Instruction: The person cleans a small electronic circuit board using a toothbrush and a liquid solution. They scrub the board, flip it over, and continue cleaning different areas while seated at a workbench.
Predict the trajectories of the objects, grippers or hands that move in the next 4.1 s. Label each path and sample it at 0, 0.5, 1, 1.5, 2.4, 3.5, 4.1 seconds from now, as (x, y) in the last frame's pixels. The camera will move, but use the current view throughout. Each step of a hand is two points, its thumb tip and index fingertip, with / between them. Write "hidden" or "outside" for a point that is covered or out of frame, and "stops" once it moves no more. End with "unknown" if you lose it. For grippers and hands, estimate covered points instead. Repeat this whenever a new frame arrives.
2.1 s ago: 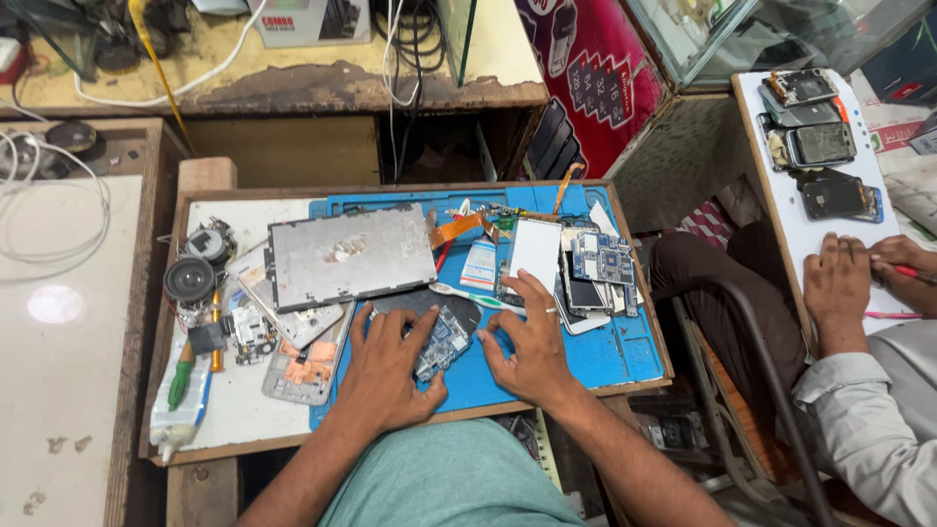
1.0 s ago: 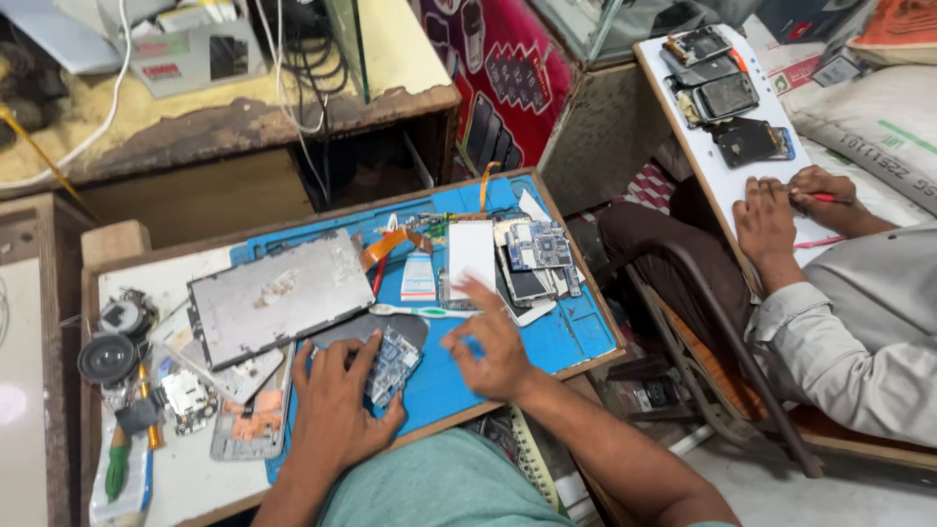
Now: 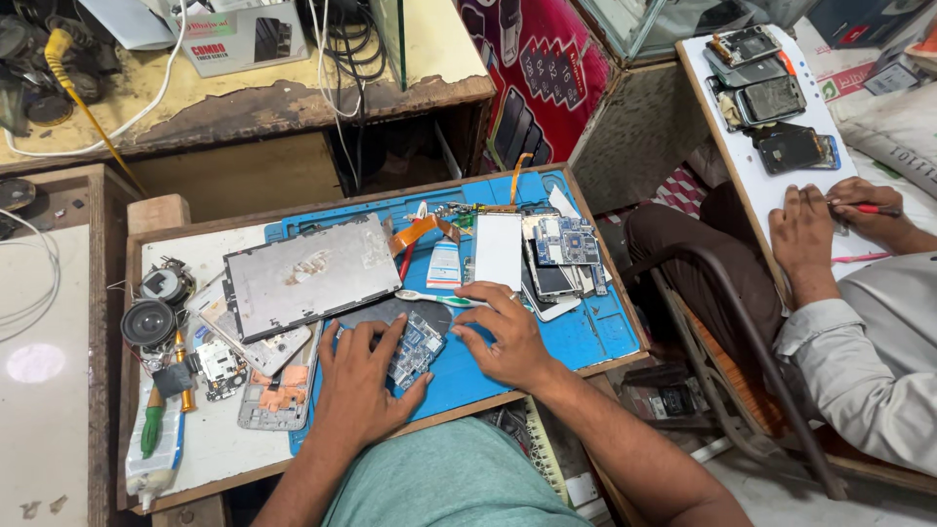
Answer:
small blue circuit board: (416, 350) (418, 351) (416, 352) (417, 351) (418, 346) (413, 357) (427, 368)
left hand: (425, 380)/(399, 319) (426, 382)/(402, 319) (429, 385)/(399, 323) (428, 383)/(400, 320) (425, 380)/(403, 318) (423, 384)/(396, 322) (440, 404)/(411, 338)
right hand: (455, 333)/(460, 324) (493, 303)/(496, 302) (457, 334)/(464, 331) (450, 343)/(457, 339) (457, 331)/(467, 330) (462, 330)/(463, 323) (475, 330)/(472, 322)

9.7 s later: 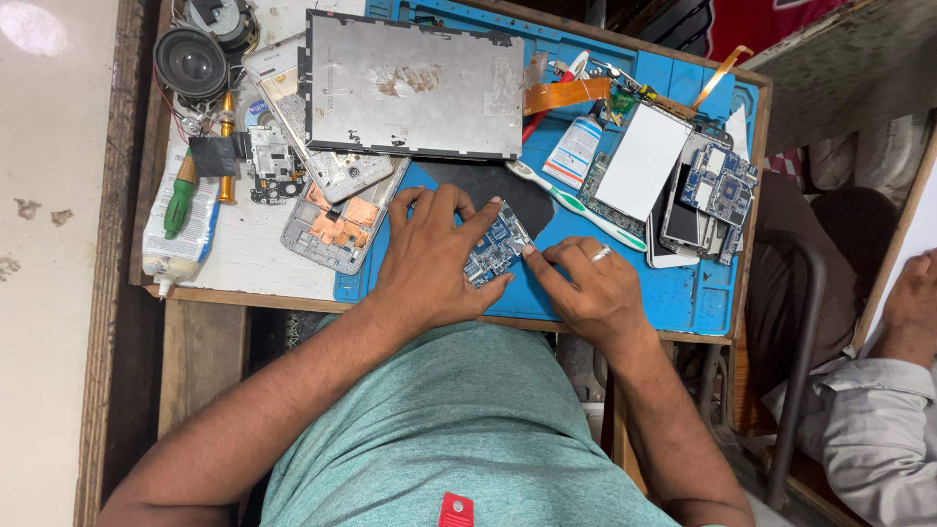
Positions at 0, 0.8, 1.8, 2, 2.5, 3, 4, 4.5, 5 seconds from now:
small blue circuit board: (496, 244) (495, 246) (498, 242) (495, 243) (485, 244) (498, 237) (505, 233) (507, 218) (493, 211)
left hand: (503, 282)/(494, 204) (501, 283)/(497, 207) (505, 276)/(501, 199) (503, 276)/(498, 199) (492, 275)/(487, 197) (500, 270)/(502, 184) (484, 269)/(492, 198) (492, 254)/(505, 183) (472, 239)/(464, 122)
right hand: (537, 261)/(525, 248) (534, 263)/(527, 250) (534, 252)/(532, 244) (530, 254)/(528, 242) (541, 266)/(525, 247) (564, 239)/(568, 227) (566, 231)/(573, 218) (567, 235)/(571, 225) (565, 243)/(565, 231)

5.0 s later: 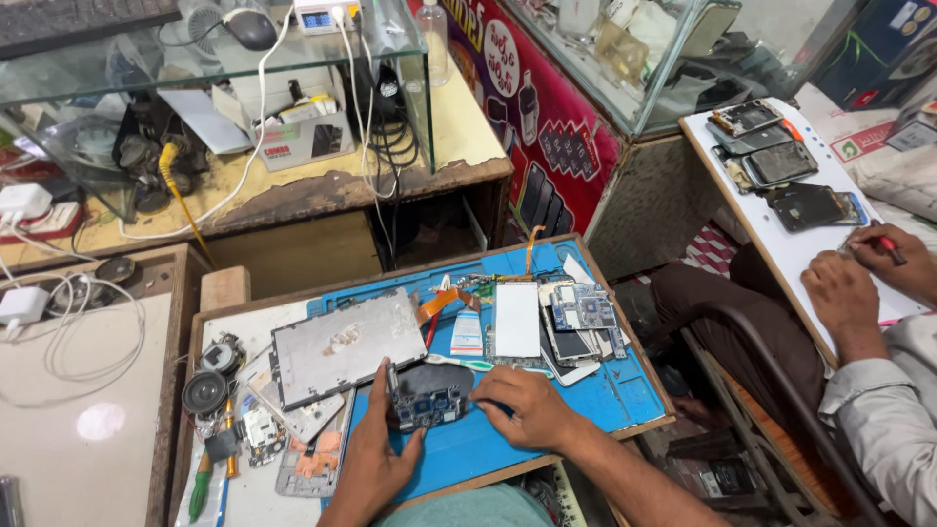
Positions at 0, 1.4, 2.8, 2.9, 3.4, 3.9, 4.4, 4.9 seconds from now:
small blue circuit board: (427, 408) (427, 404) (405, 431) (407, 433) (444, 419) (442, 408) stops
thin metal blade tool: (483, 404) (491, 392) (491, 377) (493, 378) (518, 389) (488, 389) stops
left hand: (422, 438)/(381, 359) (421, 431)/(380, 365) (414, 418)/(392, 382) (416, 416)/(394, 380) (433, 446)/(402, 379) (438, 434)/(401, 363) stops
right hand: (484, 407)/(476, 398) (490, 397)/(484, 388) (489, 396)/(477, 389) (489, 394)/(480, 387) (508, 386)/(502, 372) (493, 397)/(483, 385) stops

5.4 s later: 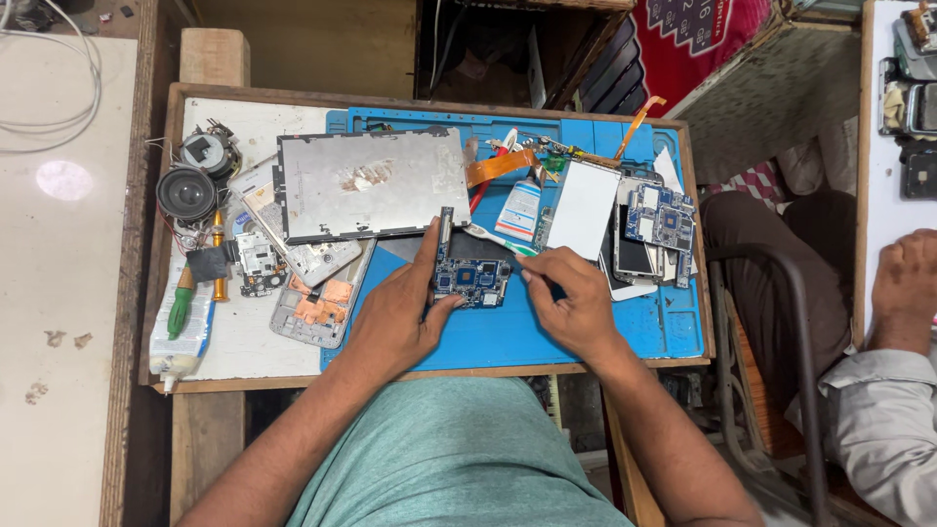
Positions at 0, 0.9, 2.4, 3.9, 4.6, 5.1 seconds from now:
small blue circuit board: (471, 278) (471, 277) (422, 261) (456, 237) (460, 248) (459, 246)
thin metal blade tool: (529, 268) (524, 266) (531, 271) (501, 270) (488, 276) (490, 275)
left hand: (461, 303)/(433, 216) (460, 301)/(435, 214) (403, 274)/(421, 222) (443, 245)/(436, 203) (446, 255)/(439, 211) (450, 255)/(437, 210)
right hand: (527, 273)/(520, 259) (524, 268)/(517, 255) (539, 287)/(520, 260) (519, 275)/(508, 262) (498, 278)/(483, 272) (495, 278)/(483, 272)

